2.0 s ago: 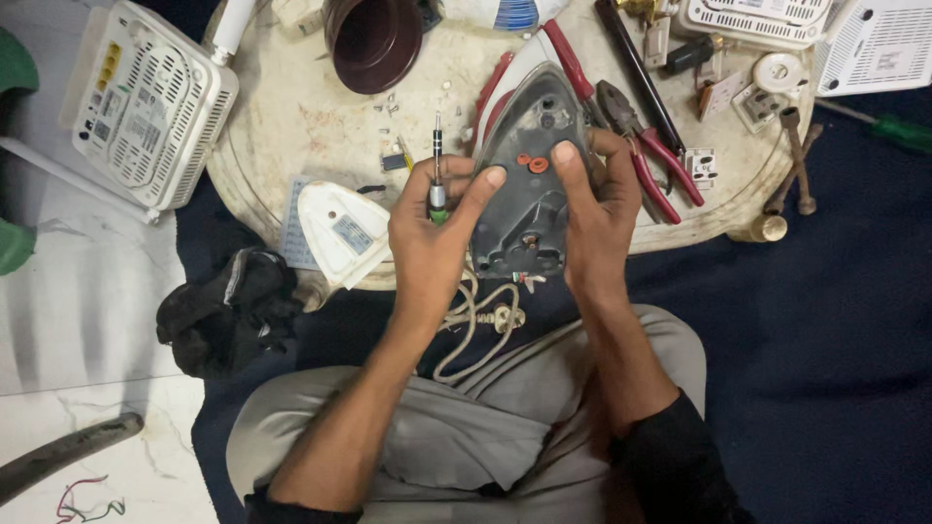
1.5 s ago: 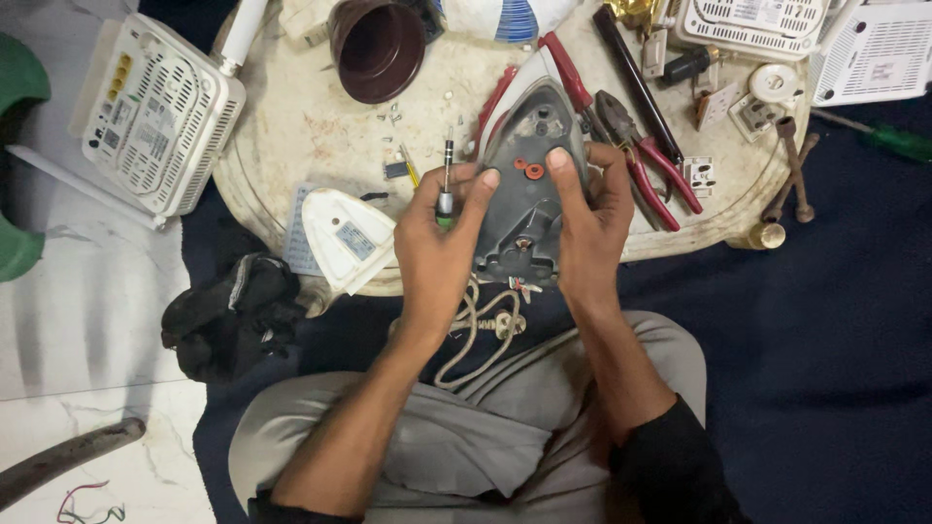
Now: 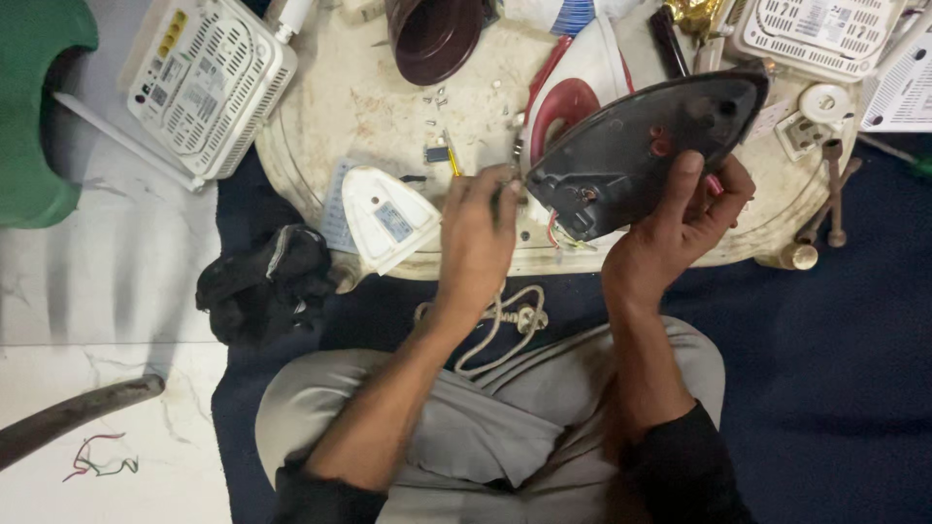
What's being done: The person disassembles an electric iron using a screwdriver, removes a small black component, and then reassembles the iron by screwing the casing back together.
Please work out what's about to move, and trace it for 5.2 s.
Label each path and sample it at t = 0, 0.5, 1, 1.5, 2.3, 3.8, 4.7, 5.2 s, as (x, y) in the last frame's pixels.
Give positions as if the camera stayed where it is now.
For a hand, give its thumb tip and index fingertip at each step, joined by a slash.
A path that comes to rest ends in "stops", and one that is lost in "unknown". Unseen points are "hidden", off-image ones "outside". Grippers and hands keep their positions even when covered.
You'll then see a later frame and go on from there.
dark grey iron base plate: (641, 153) (642, 157) (617, 161) (612, 163) (605, 170) (581, 198) (583, 204) (641, 194)
green-handled screwdriver: (515, 163) (512, 236) (512, 221) stops
white plastic iron rear cover: (387, 218) (387, 218) (349, 243) (336, 241) (352, 238) stops
clear plastic bit case: (336, 208) (336, 208) (370, 185) (356, 183) (367, 186) stops
left hand: (513, 187)/(509, 169) (508, 188)/(492, 185) (430, 216)/(433, 206) (417, 178)/(421, 162) (443, 188)/(442, 177) (480, 306)/(482, 307) (485, 294)/(504, 277) (467, 250)/(464, 229)
right hand: (691, 162)/(694, 157) (680, 167)/(695, 172) (650, 167)/(675, 160) (643, 171)/(664, 168) (639, 172)/(658, 169) (609, 195)/(634, 184) (622, 193)/(639, 188) (692, 193)/(704, 188)

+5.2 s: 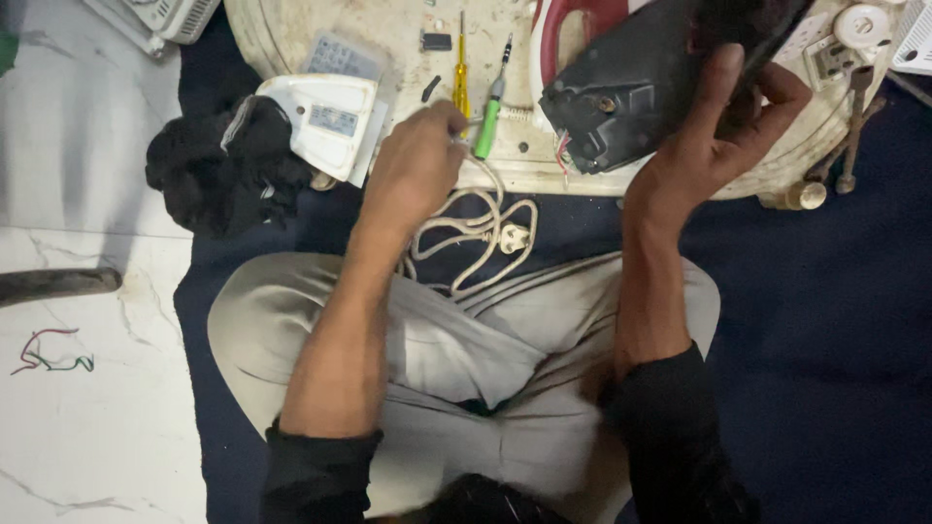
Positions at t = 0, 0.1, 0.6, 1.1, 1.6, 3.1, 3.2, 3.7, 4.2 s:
dark grey iron base plate: (667, 76) (676, 74) (685, 46) (637, 43) (626, 47) (605, 41) (614, 36) (597, 46) (592, 51)
yellow tester screwdriver: (460, 80) (460, 80) (474, 62) outside (529, 27) stops
white power cord with plug: (473, 233) (505, 218) stops
small black rectangular component: (435, 42) (435, 42) (435, 42) (435, 42) (446, 36) hidden hidden (477, 24) (477, 24)
small silver screw: hidden hidden hidden hidden hidden hidden (561, 29) outside outside
left hand: (458, 148)/(456, 124) (459, 132)/(452, 96) (495, 144)/(490, 116) (495, 107)/(483, 61) (472, 69)/(451, 19) (525, 50)/(518, 27) (553, 64)/(552, 20) (585, 26)/outside (596, 24)/outside
right hand: (729, 70)/(741, 69) (742, 65)/(745, 72) (741, 43)/(746, 51) (674, 41)/(693, 47) (664, 42)/(698, 36) (639, 38)/(674, 34) (640, 34)/(676, 22) (602, 51)/(625, 25) (598, 56)/(623, 32)

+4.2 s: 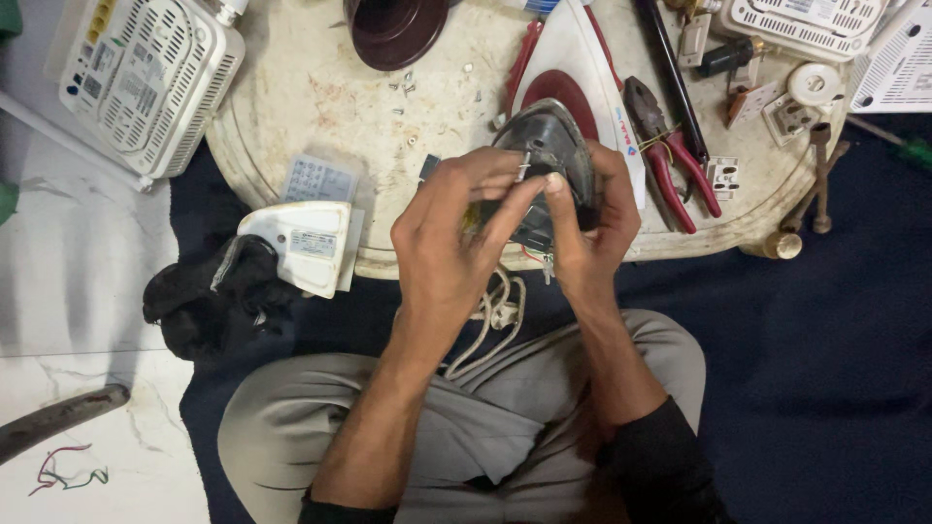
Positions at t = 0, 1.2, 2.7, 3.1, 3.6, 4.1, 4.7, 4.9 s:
small silver screw: (523, 166) (546, 163) (539, 160) (544, 154) (549, 150) (554, 143) hidden hidden
left hand: (537, 182)/(510, 151) (533, 179)/(521, 149) (530, 184)/(528, 167) (527, 177)/(528, 148) (531, 172)/(533, 147) (538, 166)/(540, 144) (534, 145)/(530, 120) (535, 142)/(529, 115)
right hand: (551, 178)/(572, 153) (556, 168)/(573, 136) (569, 161)/(592, 117) (581, 154)/(588, 109) (574, 149)/(581, 96) (569, 138)/(572, 97) (553, 146)/(568, 96) (551, 145)/(563, 95)

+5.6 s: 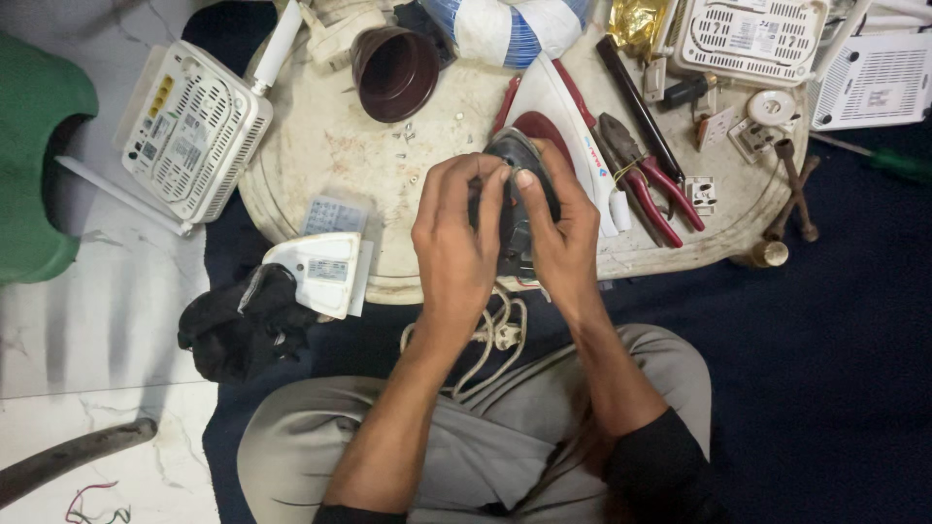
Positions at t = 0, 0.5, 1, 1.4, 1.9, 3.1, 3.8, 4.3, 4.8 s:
left hand: (499, 177)/(490, 158) (504, 180)/(491, 169) (503, 187)/(505, 160) (502, 181)/(492, 164) (502, 179)/(490, 168) (510, 178)/(461, 142) (501, 178)/(485, 166) (446, 227)/(433, 220) (444, 240)/(420, 237)
right hand: (524, 177)/(529, 140) (517, 182)/(531, 143) (521, 179)/(534, 140) (517, 183)/(531, 139) (516, 183)/(520, 142) (517, 187)/(528, 134) (515, 189)/(528, 136) (539, 170)/(558, 126) (551, 176)/(574, 135)

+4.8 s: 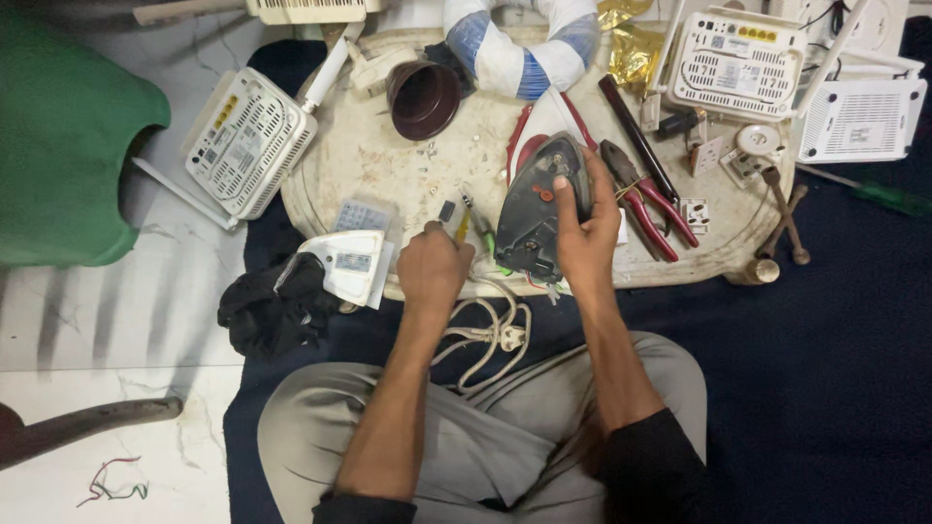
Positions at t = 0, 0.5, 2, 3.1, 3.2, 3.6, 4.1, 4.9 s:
yellow tester screwdriver: (463, 229) (464, 216) (500, 192) (496, 201) (491, 206) (508, 196) (508, 194) (513, 182)
small silver screw: (558, 162) (552, 155) (538, 156) (537, 161) stops
left hand: (461, 246)/(439, 243) (447, 220)/(438, 215) (498, 205)/(487, 191) (506, 201)/(495, 177) (504, 201)/(486, 196) (513, 214)/(495, 204) (500, 197)/(516, 209) (502, 225)/(499, 182)
right hand: (558, 179)/(578, 147) (554, 175)/(572, 141) (543, 174)/(564, 138) (540, 173)/(558, 142) (540, 172)/(557, 142) (538, 173)/(550, 144) (537, 177)/(553, 147) (534, 178)/(561, 145)

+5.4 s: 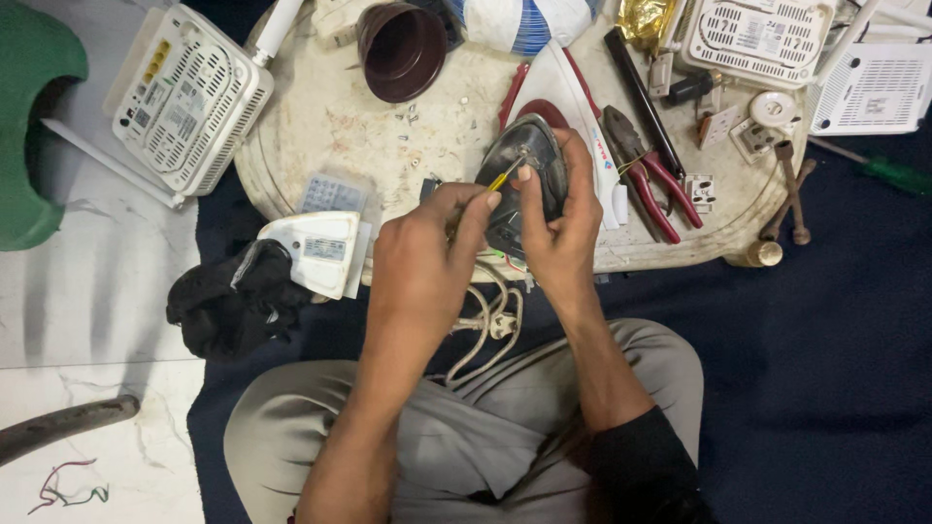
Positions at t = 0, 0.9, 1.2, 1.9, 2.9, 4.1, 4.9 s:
yellow tester screwdriver: (497, 183) (505, 189) (507, 184) (494, 196) (512, 175) stops
left hand: (487, 204)/(482, 200) (499, 213)/(514, 203) (495, 223)/(488, 182) (501, 208)/(501, 180) (501, 207)/(499, 166) (505, 207)/(498, 172) (492, 219)/(494, 170)

